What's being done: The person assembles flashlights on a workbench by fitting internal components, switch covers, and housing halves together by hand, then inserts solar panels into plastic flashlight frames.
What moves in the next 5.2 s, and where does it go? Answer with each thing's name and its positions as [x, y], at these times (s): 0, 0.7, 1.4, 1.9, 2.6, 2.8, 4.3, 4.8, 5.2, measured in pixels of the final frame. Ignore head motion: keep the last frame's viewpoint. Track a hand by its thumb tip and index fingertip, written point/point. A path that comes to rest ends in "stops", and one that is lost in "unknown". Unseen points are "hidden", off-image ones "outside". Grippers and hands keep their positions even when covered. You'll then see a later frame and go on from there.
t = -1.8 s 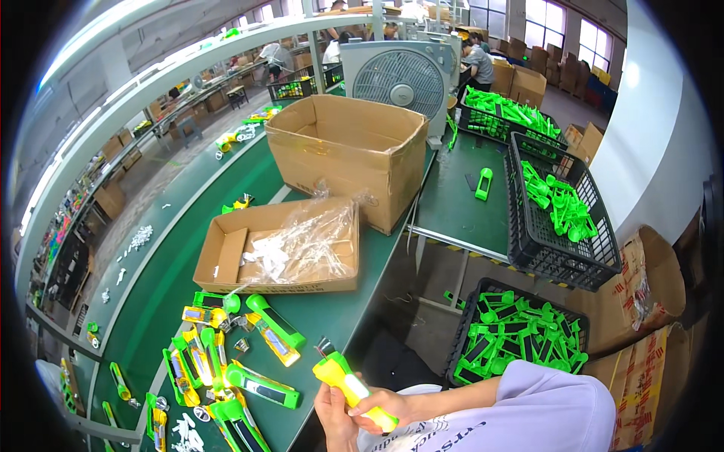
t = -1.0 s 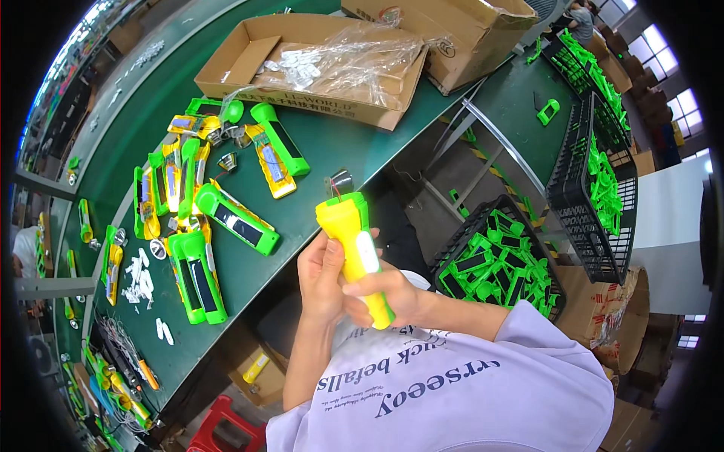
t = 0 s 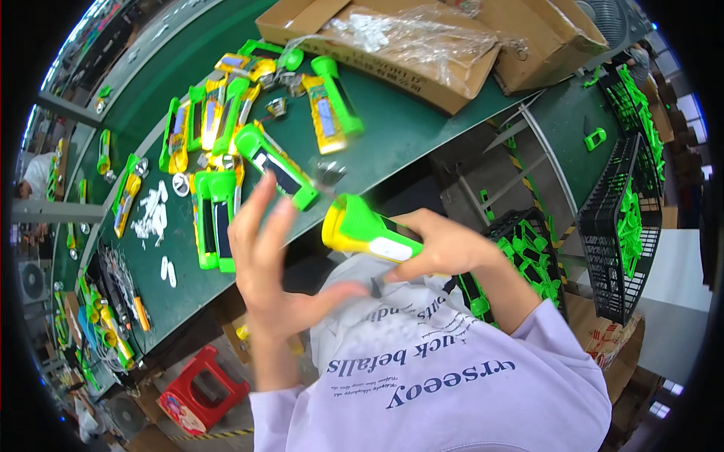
green and yellow flashlight: [371, 234] [358, 246] [195, 118] [146, 104] [126, 119] stops
green and yellow flashlight: outside outside outside outside outside outside [251, 71] [343, 252] [357, 259]
left hand: [365, 270]/[307, 192] [347, 304]/[311, 217] [178, 160]/[170, 158] [144, 101]/[140, 120] unknown
right hand: [389, 283]/[382, 255] [392, 279]/[380, 241] [395, 126]/[405, 95] [399, 153]/[397, 145] [397, 132]/[399, 129] [381, 130]/[380, 126] [345, 164]/[326, 143] [366, 238]/[335, 249] [379, 225]/[360, 218]

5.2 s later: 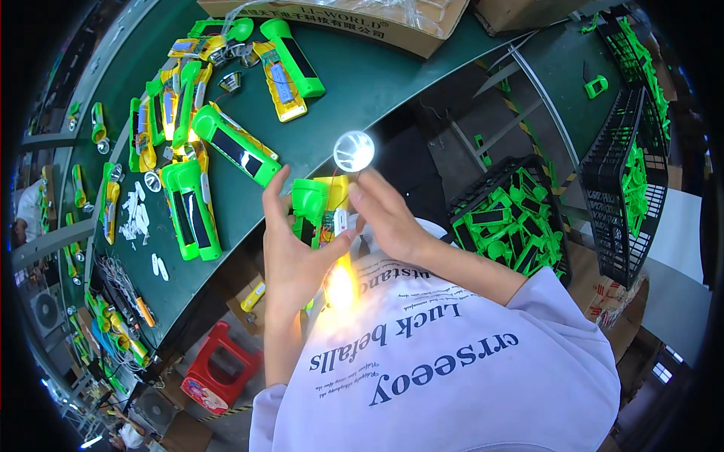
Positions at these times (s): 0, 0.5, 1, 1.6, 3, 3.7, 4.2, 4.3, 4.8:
green and yellow flashlight: [325, 232] [341, 233] [344, 241] [328, 212] [312, 200] [322, 190] [331, 181] stops
left hand: [343, 236]/[291, 171] [362, 236]/[306, 180] [299, 240]/[297, 213] [309, 254]/[309, 212] [273, 226]/[294, 191] [323, 223]/[306, 188] [343, 216]/[312, 180] [345, 217]/[314, 180] [342, 219]/[312, 190]
right hand: [349, 190]/[330, 183] [365, 168]/[335, 188] [363, 201]/[340, 219] [342, 160]/[317, 191] [335, 144]/[310, 172] [332, 154]/[309, 171] [338, 153]/[314, 166] [341, 153]/[315, 165] [336, 165]/[314, 173]

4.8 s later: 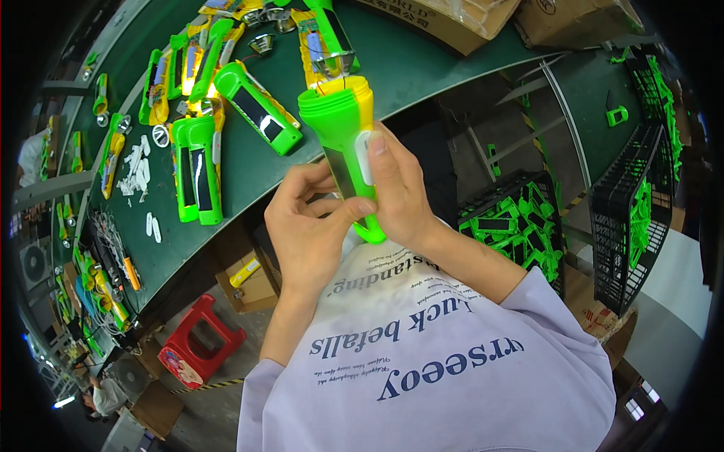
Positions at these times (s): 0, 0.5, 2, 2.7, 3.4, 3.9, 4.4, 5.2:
green and yellow flashlight: [351, 158] [387, 149] [382, 153] [379, 164] [379, 164] [354, 159] [355, 153] [411, 155]
white oval side cover: hidden hidden hidden [288, 181] [355, 158] hidden hidden [431, 142]
left hand: [364, 199]/[336, 164] [385, 170]/[373, 164] [160, 183]/[152, 176] [280, 191]/[255, 153] [356, 179]/[349, 155] [353, 149]/[341, 137] [377, 127]/[340, 117] [122, 200]/[121, 199]
right hand: [370, 140]/[343, 146] [368, 188]/[375, 140] [360, 189]/[357, 144] [361, 204]/[359, 169] [357, 206]/[353, 151] [340, 209]/[359, 165] [348, 203]/[367, 162] [425, 178]/[394, 170]

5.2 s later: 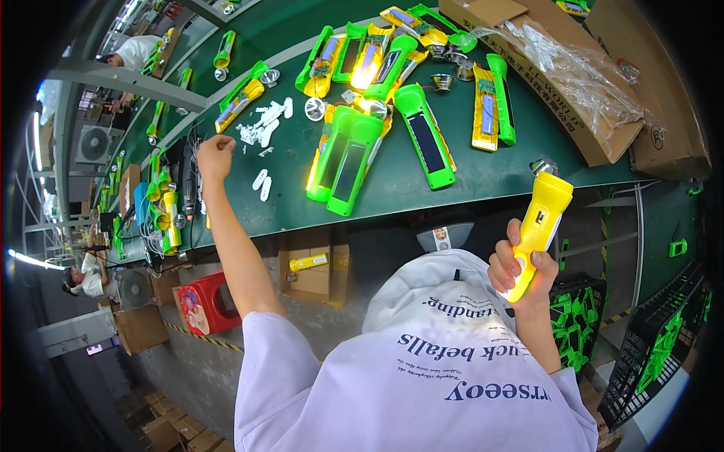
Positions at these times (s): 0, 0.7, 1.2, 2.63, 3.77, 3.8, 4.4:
green and yellow flashlight: [536, 235] [531, 236] [519, 243] [525, 253] [521, 252] [522, 252] [513, 259]
white oval side cover: [553, 232] [547, 233] [537, 249] [532, 255] [518, 253] stops
small white switch button: hidden [250, 140] [494, 238] hidden hidden hidden hidden
left hand: [233, 142]/[232, 141] [257, 140]/[255, 136] [483, 237]/[483, 226] [524, 228]/[529, 232] [506, 225]/[516, 222] [507, 227]/[516, 224] [507, 232]/[519, 231]
right hand: [540, 256]/[518, 241] [530, 255]/[512, 239] [509, 285]/[494, 255] [501, 278]/[495, 278] [494, 281]/[492, 287] [496, 281]/[494, 286] [494, 289]/[481, 281]

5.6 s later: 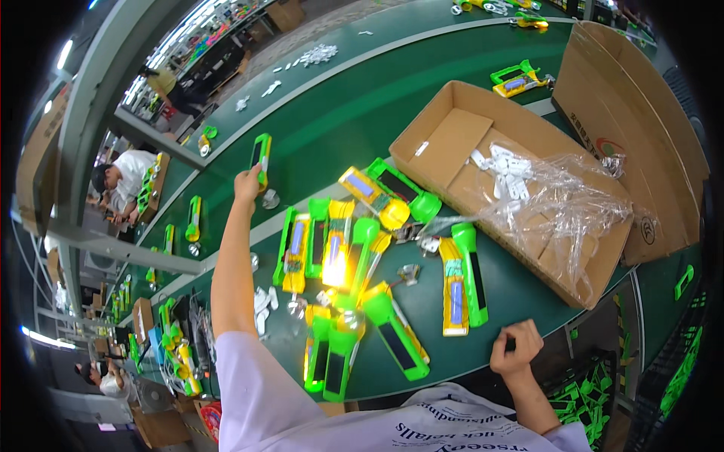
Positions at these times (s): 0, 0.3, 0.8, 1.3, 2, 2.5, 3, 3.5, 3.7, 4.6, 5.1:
green and yellow flashlight: [517, 79] [517, 79] [517, 79] [504, 68] [457, 353] [420, 399] [417, 410] [441, 425] [443, 425] [458, 413] [457, 400]
left hand: [258, 165]/[260, 175] [266, 156]/[243, 158] [507, 94]/[501, 56] [500, 85]/[494, 55] [464, 363]/[453, 281] [416, 385]/[412, 348] [403, 414]/[398, 372] [426, 443]/[421, 394] [435, 438]/[424, 393] [456, 430]/[438, 391] [452, 410]/[439, 388]
right hand: [506, 333]/[506, 332] [495, 339]/[496, 337] [489, 348]/[496, 342] [488, 348]/[494, 341] [484, 354]/[454, 323] [455, 379]/[434, 363] [449, 388]/[431, 369] [464, 395]/[441, 382] [463, 401]/[444, 387] [467, 408]/[455, 389] [472, 397]/[453, 376]

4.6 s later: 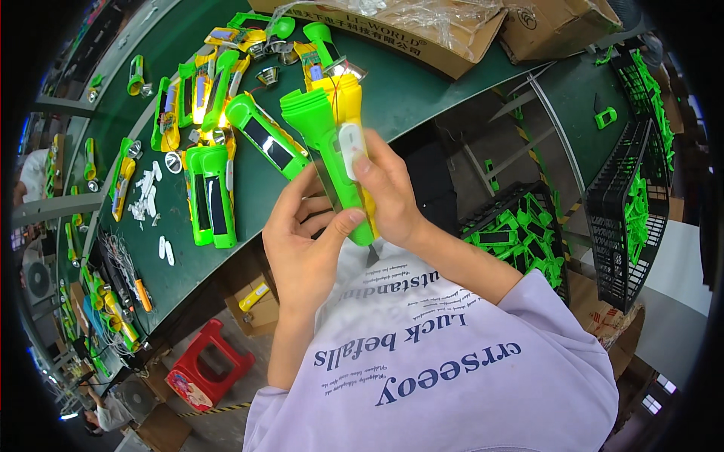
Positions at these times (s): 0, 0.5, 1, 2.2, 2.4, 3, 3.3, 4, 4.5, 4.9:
green and yellow flashlight: [339, 158] [342, 156] [369, 163] [384, 164] [371, 174] [371, 178] [376, 171] [353, 175] [401, 189] [424, 176]
white oval side cover: hidden hidden hidden [182, 187] [169, 190] [349, 172] [355, 166] [389, 171] [415, 175] [440, 164]
left hand: [360, 212]/[319, 165] [350, 196]/[323, 168] [369, 182]/[344, 185] [182, 194]/[174, 183] [175, 197]/[170, 185] [353, 188]/[338, 163] [353, 183]/[350, 176] [371, 153]/[349, 145] [186, 139]/[193, 144] [136, 189]/[135, 184]
right hand: [352, 156]/[335, 149] [361, 157]/[334, 148] [350, 199]/[352, 165] [363, 204]/[367, 174] [359, 220]/[354, 188] [360, 228]/[347, 187] [361, 220]/[352, 183] [351, 215]/[372, 175] [414, 218]/[385, 210] [434, 199]/[406, 192]

